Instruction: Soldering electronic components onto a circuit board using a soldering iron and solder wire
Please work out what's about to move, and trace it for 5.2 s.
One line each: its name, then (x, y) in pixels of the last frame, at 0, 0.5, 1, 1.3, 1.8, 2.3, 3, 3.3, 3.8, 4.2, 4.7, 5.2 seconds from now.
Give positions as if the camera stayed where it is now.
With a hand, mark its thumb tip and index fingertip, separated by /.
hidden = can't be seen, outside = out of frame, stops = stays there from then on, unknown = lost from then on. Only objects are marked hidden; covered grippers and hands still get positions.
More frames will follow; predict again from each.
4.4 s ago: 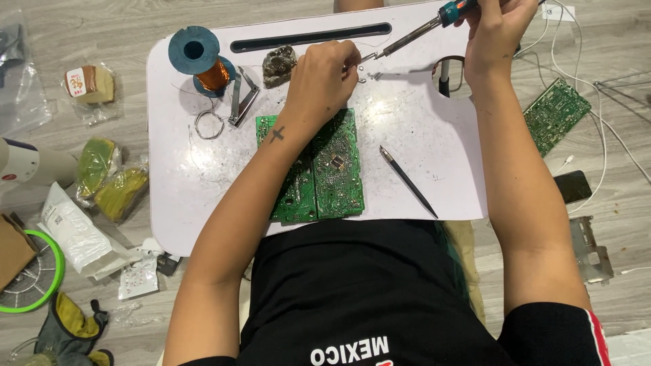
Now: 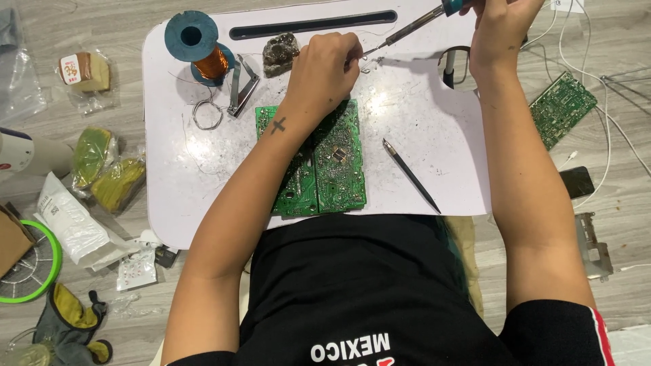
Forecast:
teal soldering iron: hidden hidden (449, 6) (454, 6) (450, 7) (455, 4) outside outside outside (433, 1) (423, 7) (422, 7)
metal tweezers: (364, 54) (364, 52) (363, 52) (367, 58) (367, 60) (367, 61) (350, 43) (323, 39) (311, 50) (309, 59) stops
left hand: (348, 61)/(354, 58) (348, 60)/(352, 57) (349, 62)/(352, 58) (351, 64)/(353, 60) (350, 66)/(354, 66) (351, 66)/(355, 65) (351, 52)/(348, 41) (321, 43)/(319, 35) (299, 54)/(298, 47) (301, 61)/(302, 54) (302, 64)/(301, 55) (299, 67)/(297, 60)

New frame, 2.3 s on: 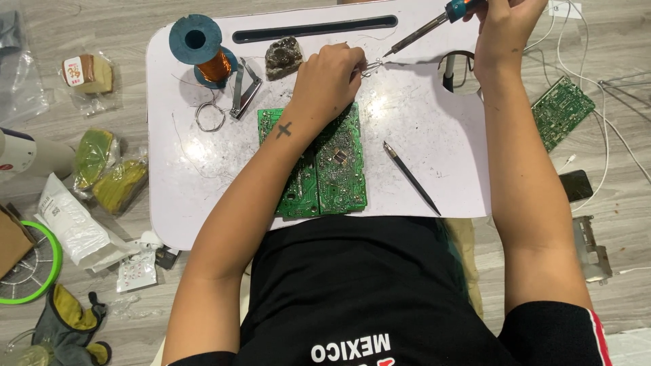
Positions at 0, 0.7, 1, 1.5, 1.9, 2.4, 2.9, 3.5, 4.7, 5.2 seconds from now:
teal soldering iron: (455, 10) (457, 2) outside outside (433, 7) (424, 14) (422, 13) (420, 21) (423, 16) (426, 15)
metal tweezers: (368, 66) (351, 49) (325, 45) (313, 55) (311, 64) (309, 66) (307, 68) (307, 70) stops
left hand: (353, 71)/(356, 69) (353, 57)/(350, 46) (323, 48)/(321, 41) (302, 59)/(301, 52) (303, 66)/(304, 59) (305, 69)/(303, 60) (301, 72)/(300, 65) (300, 74)/(299, 66) (297, 77)/(296, 72) (293, 76)/(293, 72)

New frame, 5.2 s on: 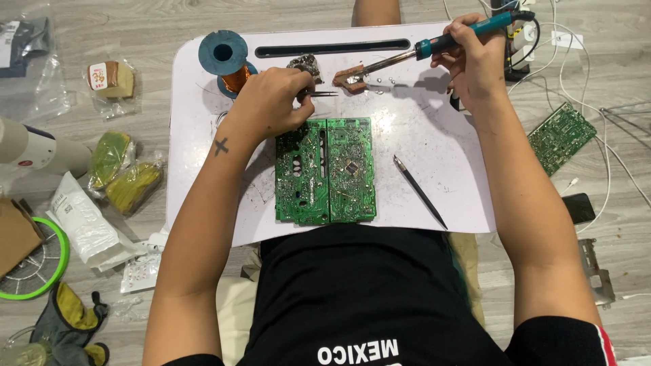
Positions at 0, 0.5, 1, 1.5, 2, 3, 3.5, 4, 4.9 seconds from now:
teal soldering iron: (429, 47) (441, 39) (435, 44) (438, 45) (434, 51) (437, 28) (454, 12) (452, 15) (447, 22)
metal tweezers: (313, 94) (306, 90) (299, 85) (323, 113) (325, 120) (325, 103) (339, 76) (335, 76) (335, 70)
left hand: (303, 97)/(304, 93) (298, 94)/(292, 94) (292, 85)/(287, 87) (318, 113)/(312, 113) (321, 124)/(317, 118) (318, 106)/(315, 103) (341, 75)/(333, 73) (335, 69)/(323, 68) (345, 65)/(323, 72)
right hand: (454, 29)/(456, 28) (469, 23)/(467, 21) (465, 27)/(462, 27) (465, 28)/(462, 27) (463, 31)/(460, 29) (471, 19)/(459, 13) (493, 8)/(480, 5) (490, 11)/(478, 7) (484, 10)/(473, 8)

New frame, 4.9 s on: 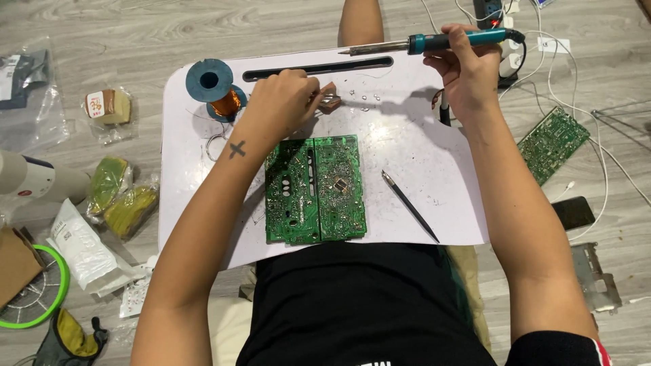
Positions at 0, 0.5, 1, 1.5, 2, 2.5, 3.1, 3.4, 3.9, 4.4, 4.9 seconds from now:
teal soldering iron: (423, 43) (433, 58) (424, 65) (416, 82) (409, 89) stops
metal tweezers: (318, 93) (311, 136) (306, 139) (309, 141) (312, 140) stops
left hand: (327, 88)/(306, 95) (306, 138)/(305, 135) (300, 141)/(300, 135) (301, 138)/(299, 135) (301, 137)/(300, 136) stops
right hand: (457, 31)/(448, 28) (462, 42)/(458, 42) (452, 47)/(450, 45) (438, 57)/(436, 54) (426, 66)/(424, 66) (422, 66)/(420, 66) stops

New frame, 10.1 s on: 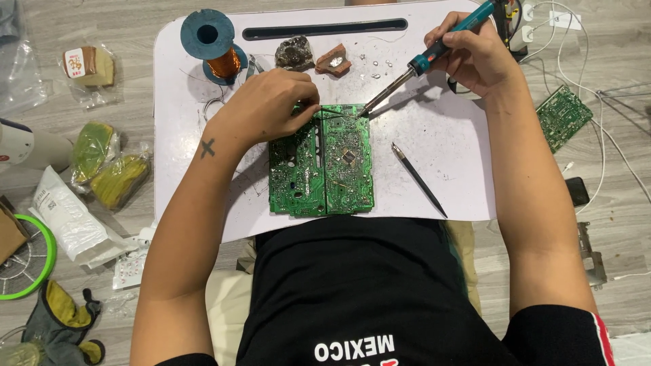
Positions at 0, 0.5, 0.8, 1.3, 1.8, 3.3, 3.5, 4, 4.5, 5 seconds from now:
metal tweezers: (320, 111) (327, 113) (329, 114) (329, 113) (329, 112) (335, 117) stops
left hand: (311, 105)/(307, 105) (316, 110)/(314, 106) (318, 107)/(314, 107) (319, 107)/(314, 108) (319, 107)/(315, 107) (323, 112)/(319, 111) stops

